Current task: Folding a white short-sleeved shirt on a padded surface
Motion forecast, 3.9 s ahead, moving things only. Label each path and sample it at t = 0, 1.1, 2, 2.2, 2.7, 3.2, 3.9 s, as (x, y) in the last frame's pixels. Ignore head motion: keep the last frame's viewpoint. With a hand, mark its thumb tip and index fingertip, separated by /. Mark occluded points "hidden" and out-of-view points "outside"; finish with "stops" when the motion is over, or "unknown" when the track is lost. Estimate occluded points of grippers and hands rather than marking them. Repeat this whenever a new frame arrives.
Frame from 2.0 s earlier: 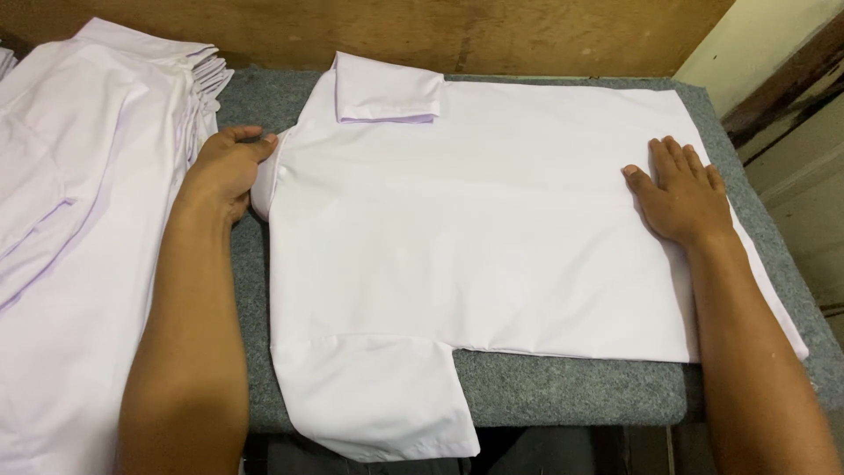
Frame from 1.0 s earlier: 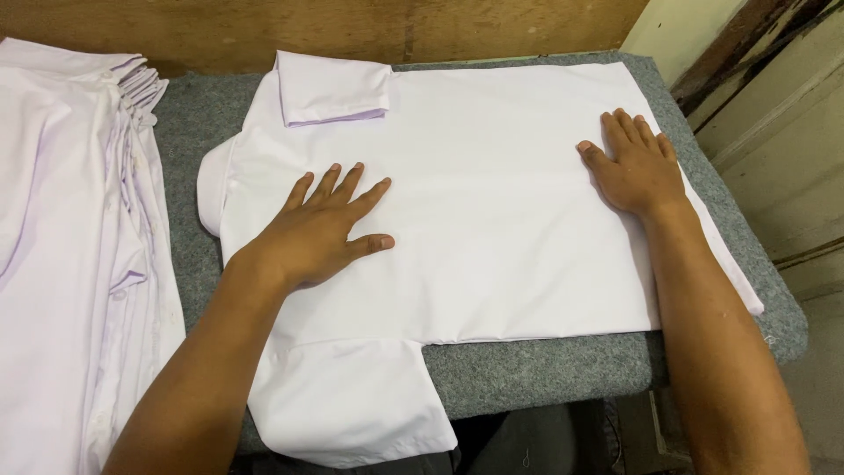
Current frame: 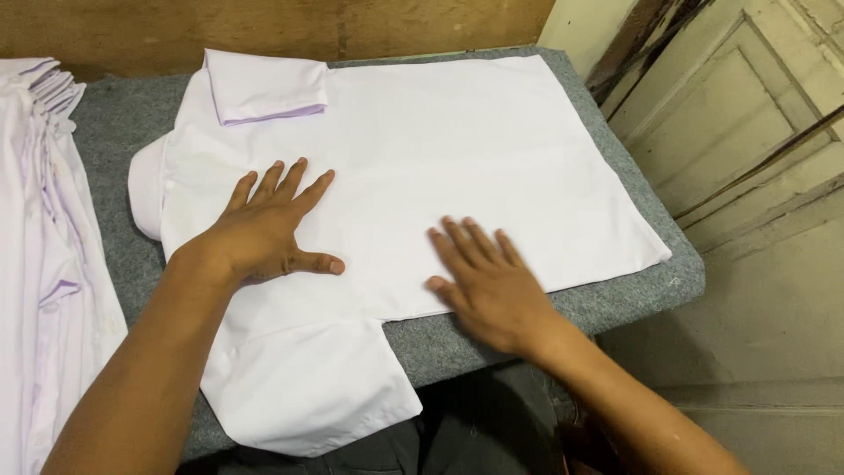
left hand: (348, 275)/(327, 179) (306, 381)/(288, 304) (317, 455)/(373, 405) outside/(366, 418) (184, 238)/(124, 166) (215, 146)/(171, 125) (281, 157)/(243, 107)
right hand: (426, 282)/(432, 235) (576, 259)/(595, 213) (576, 256)/(595, 213) (577, 254)/(601, 212) (562, 208)/(576, 179) (494, 121)/(508, 104) (538, 119)/(553, 107)

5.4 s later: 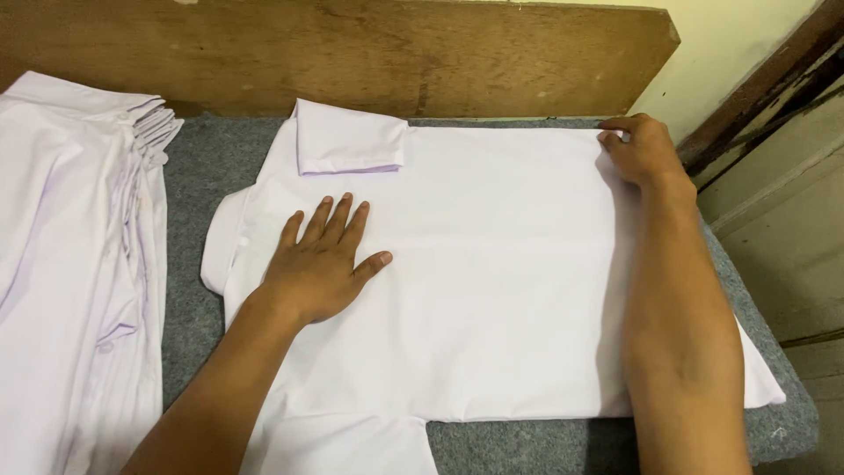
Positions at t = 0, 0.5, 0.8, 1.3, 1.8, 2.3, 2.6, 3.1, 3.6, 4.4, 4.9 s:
left hand: (383, 252)/(361, 211) (388, 253)/(366, 206) (387, 254)/(365, 206) (387, 254)/(365, 206) (386, 253)/(365, 205) (387, 252)/(365, 205) (316, 195)/(307, 162) (254, 183)/(255, 180) (263, 185)/(249, 167) (378, 241)/(355, 203) (381, 241)/(357, 197)
right hand: (611, 135)/(602, 124) (628, 115)/(634, 112) (650, 112)/(650, 112) (635, 125)/(640, 142) (655, 115)/(659, 111) (630, 114)/(643, 95) (582, 130)/(577, 125) (580, 128)/(581, 126) (585, 121)/(585, 116) (522, 137)/(531, 123) (576, 124)/(591, 94)

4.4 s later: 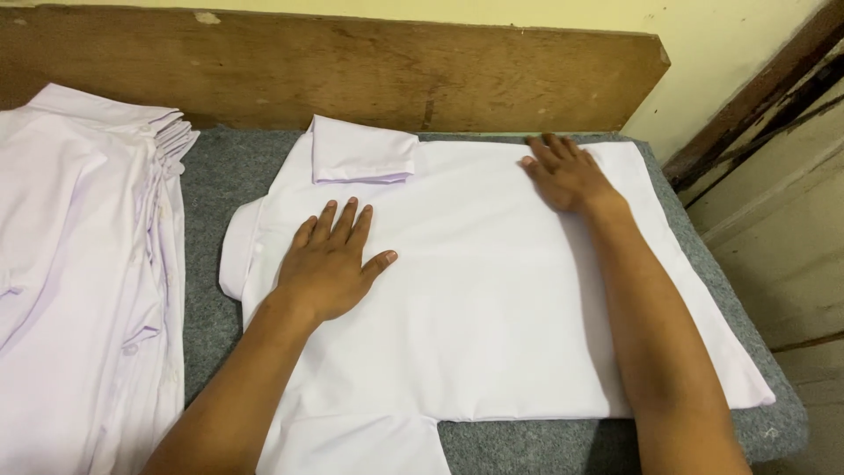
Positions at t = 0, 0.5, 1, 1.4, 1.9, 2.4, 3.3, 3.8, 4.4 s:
left hand: (389, 251)/(366, 214) (391, 251)/(367, 209) (411, 272)/(391, 225) (409, 271)/(390, 223) (468, 344)/(458, 270) (465, 346)/(456, 271) (468, 375)/(456, 272) (514, 436)/(521, 361) outside/(382, 414)
right hand: (523, 153)/(531, 140) (573, 142)/(587, 114) (493, 208)/(496, 184) (561, 194)/(574, 176) (495, 237)/(509, 200) (600, 275)/(610, 240) (583, 352)/(604, 304) (614, 354)/(634, 302) (639, 364)/(672, 309)

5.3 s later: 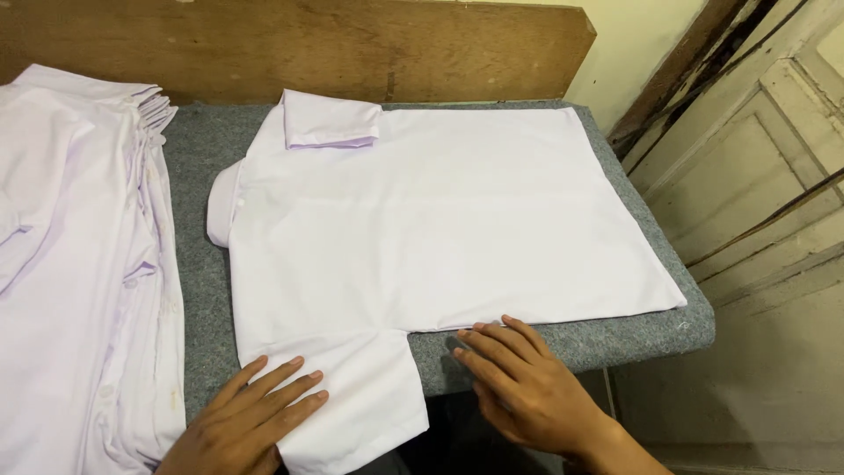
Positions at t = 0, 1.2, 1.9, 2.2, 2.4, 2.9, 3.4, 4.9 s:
white short-sleeved shirt: (433, 218) (427, 201) (419, 198) (419, 201) (421, 201) (421, 198) (422, 198) (421, 205)
left hand: (275, 422)/(320, 395) (300, 189)/(297, 212) (297, 205)/(261, 191) (294, 204)/(267, 184) (296, 203)/(270, 186) (315, 218)/(320, 197) (341, 217)/(333, 186) (347, 244)/(341, 205)
right hand: (479, 382)/(460, 352) (630, 218)/(625, 218) (598, 209)/(593, 194) (405, 194)/(404, 179) (382, 199)/(386, 192) (360, 225)/(344, 210) (362, 222)/(351, 204) (646, 245)/(672, 272)

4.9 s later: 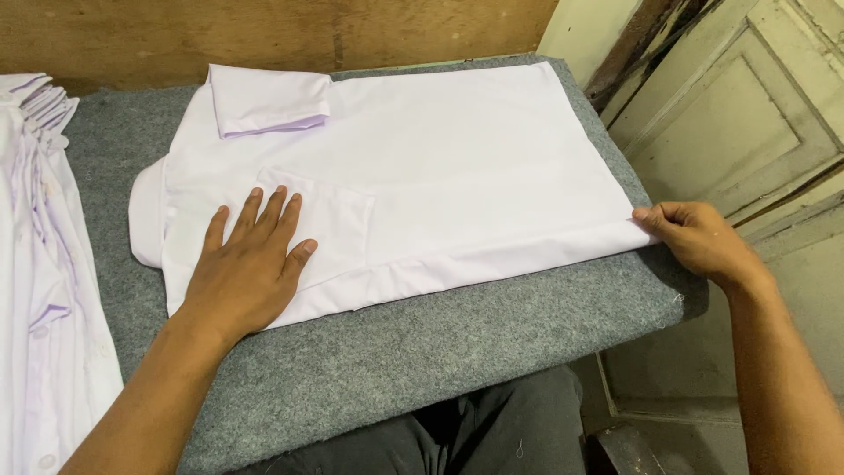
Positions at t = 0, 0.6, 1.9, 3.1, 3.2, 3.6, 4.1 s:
left hand: (308, 244)/(297, 198) (332, 258)/(327, 200) (232, 196)/(245, 163) (363, 256)/(336, 207) (364, 256)/(335, 206) (363, 257)/(335, 207) (331, 253)/(312, 205)
right hand: (636, 211)/(664, 238) (589, 207)/(584, 199) (578, 221)/(584, 222) (589, 250)/(606, 216) (610, 231)/(617, 208) (633, 198)/(628, 212) (623, 210)/(622, 207)

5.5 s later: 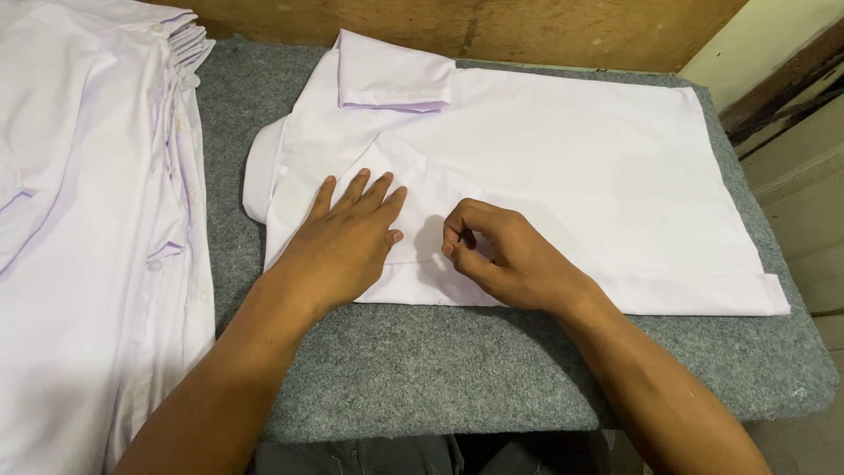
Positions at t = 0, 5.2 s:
left hand: (389, 233)/(400, 192) (451, 190)/(444, 165)
right hand: (445, 250)/(452, 256) (352, 467)/(347, 440)

